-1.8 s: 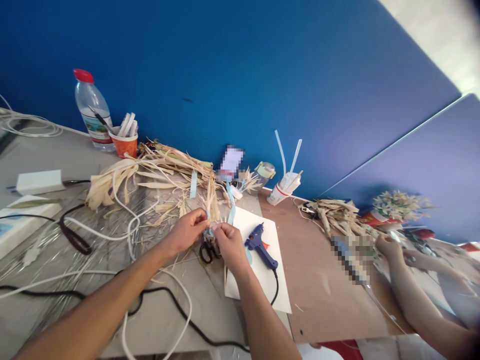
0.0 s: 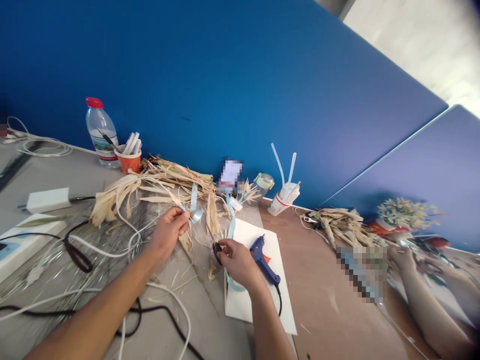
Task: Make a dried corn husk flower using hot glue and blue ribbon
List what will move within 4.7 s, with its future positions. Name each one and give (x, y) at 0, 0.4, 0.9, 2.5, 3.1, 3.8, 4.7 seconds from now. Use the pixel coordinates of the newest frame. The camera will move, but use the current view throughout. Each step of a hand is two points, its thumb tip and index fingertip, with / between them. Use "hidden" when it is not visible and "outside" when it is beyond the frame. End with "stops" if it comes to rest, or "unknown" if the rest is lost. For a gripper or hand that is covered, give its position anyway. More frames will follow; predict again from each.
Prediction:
black-handled scissors: (217, 248) (222, 241) (221, 259) (205, 252) stops
short light blue ribbon piece: (197, 216) (196, 218) (195, 216) (196, 223) (196, 226) hidden (195, 225)
right hand: (219, 253)/(216, 245) (220, 250)/(216, 236) (227, 263)/(211, 264) (207, 253)/(197, 255) (209, 252)/(197, 256) (206, 253)/(191, 256) (205, 254)/(194, 255)

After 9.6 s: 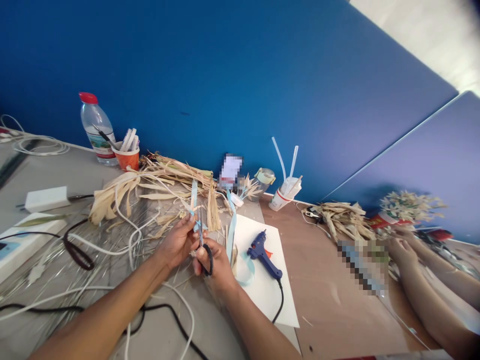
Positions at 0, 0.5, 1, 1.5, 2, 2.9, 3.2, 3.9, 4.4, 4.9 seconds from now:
black-handled scissors: (203, 247) (204, 245) (204, 246) (224, 239) (212, 239) (217, 239) stops
small corn husk flower: (187, 207) (188, 207) (189, 208) (188, 205) (185, 203) (189, 202) (192, 206) (207, 212) (211, 215) (206, 212)
short light blue ribbon piece: (197, 226) (198, 226) (198, 227) (195, 223) (195, 217) (205, 234) (206, 237) (207, 226) (210, 227) (207, 234)
left hand: (200, 217)/(196, 224) (201, 218)/(197, 223) (203, 221)/(199, 226) (195, 215)/(194, 218) (193, 212)/(192, 215) (193, 215)/(194, 217) (199, 220)/(200, 222) (210, 230)/(213, 233) (212, 231)/(208, 238) (210, 229)/(213, 233)
right hand: (199, 249)/(194, 254) (200, 247)/(195, 254) (198, 246)/(195, 256) (215, 235)/(215, 236) (214, 248)/(220, 232) (217, 243)/(216, 245) (217, 231)/(210, 236) (205, 239)/(202, 246) (206, 245)/(208, 252) (210, 236)/(204, 243)

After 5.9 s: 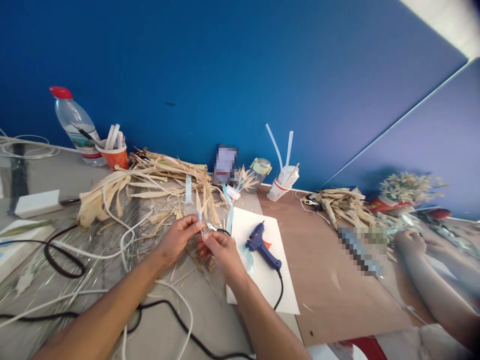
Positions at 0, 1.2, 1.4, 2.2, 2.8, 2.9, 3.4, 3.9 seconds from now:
blue hot glue gun: (258, 242) (258, 242) (256, 244) (263, 241) (248, 241) (234, 242) (225, 242) (229, 243)
small corn husk flower: (199, 208) (187, 205) stops
short light blue ribbon piece: (202, 226) (201, 235) stops
left hand: (205, 224)/(202, 230) (197, 217)/(194, 219) (196, 217)/(192, 219) (194, 215)/(194, 220) (194, 214)/(193, 219) (194, 214)/(193, 221) (195, 216)/(196, 218) (193, 214)/(194, 216)
right hand: (201, 235)/(200, 244) (235, 222)/(231, 233) (256, 233)/(254, 236) (270, 251)/(268, 243) (237, 253)/(239, 245) (224, 253)/(227, 248) (217, 251)/(219, 249) (219, 250)/(222, 251)

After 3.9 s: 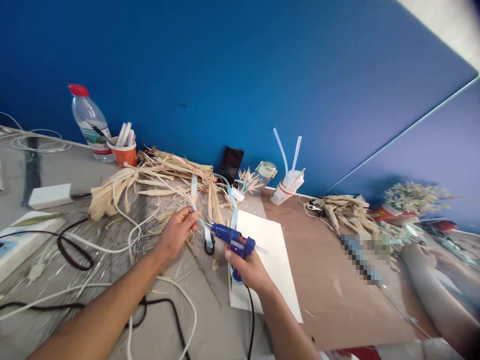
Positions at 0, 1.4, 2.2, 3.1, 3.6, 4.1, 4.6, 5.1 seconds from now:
blue hot glue gun: (235, 243) (235, 241) (235, 242) (236, 241) (236, 241) (235, 242) (235, 243) (257, 238)
right hand: (225, 250)/(227, 251) (229, 250)/(225, 251) (227, 251)/(226, 252) (228, 251)/(228, 254) (228, 250)/(227, 254) (226, 251)/(226, 253) (226, 252)/(227, 254) (251, 244)/(254, 242)

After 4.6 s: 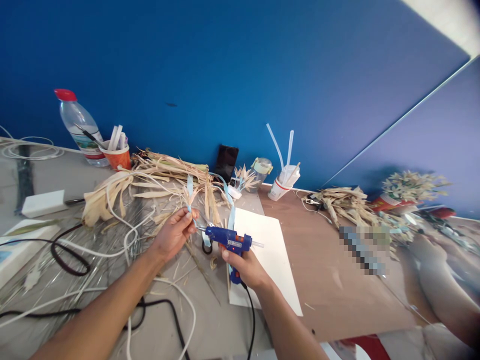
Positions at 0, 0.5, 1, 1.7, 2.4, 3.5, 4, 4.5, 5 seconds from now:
blue hot glue gun: (230, 241) (254, 235) (256, 242) stops
short light blue ribbon piece: (205, 238) (204, 235) (202, 235) (196, 227) (201, 223) (202, 231) (204, 234) (200, 226) (200, 225)
left hand: (195, 214)/(195, 215) (194, 214)/(194, 216) (195, 216)/(194, 217) (197, 220)/(198, 224) (203, 221)/(200, 228) (198, 223)/(197, 228) (199, 220)/(199, 222) (201, 220)/(200, 223) (201, 218)/(198, 226)
right hand: (222, 250)/(223, 253) (247, 241)/(251, 239) (259, 249)/(261, 241) (197, 228)/(196, 234) (198, 228)/(199, 237) (194, 239)/(194, 250) (201, 237)/(200, 228) (204, 233)/(197, 233) (206, 229)/(201, 229)

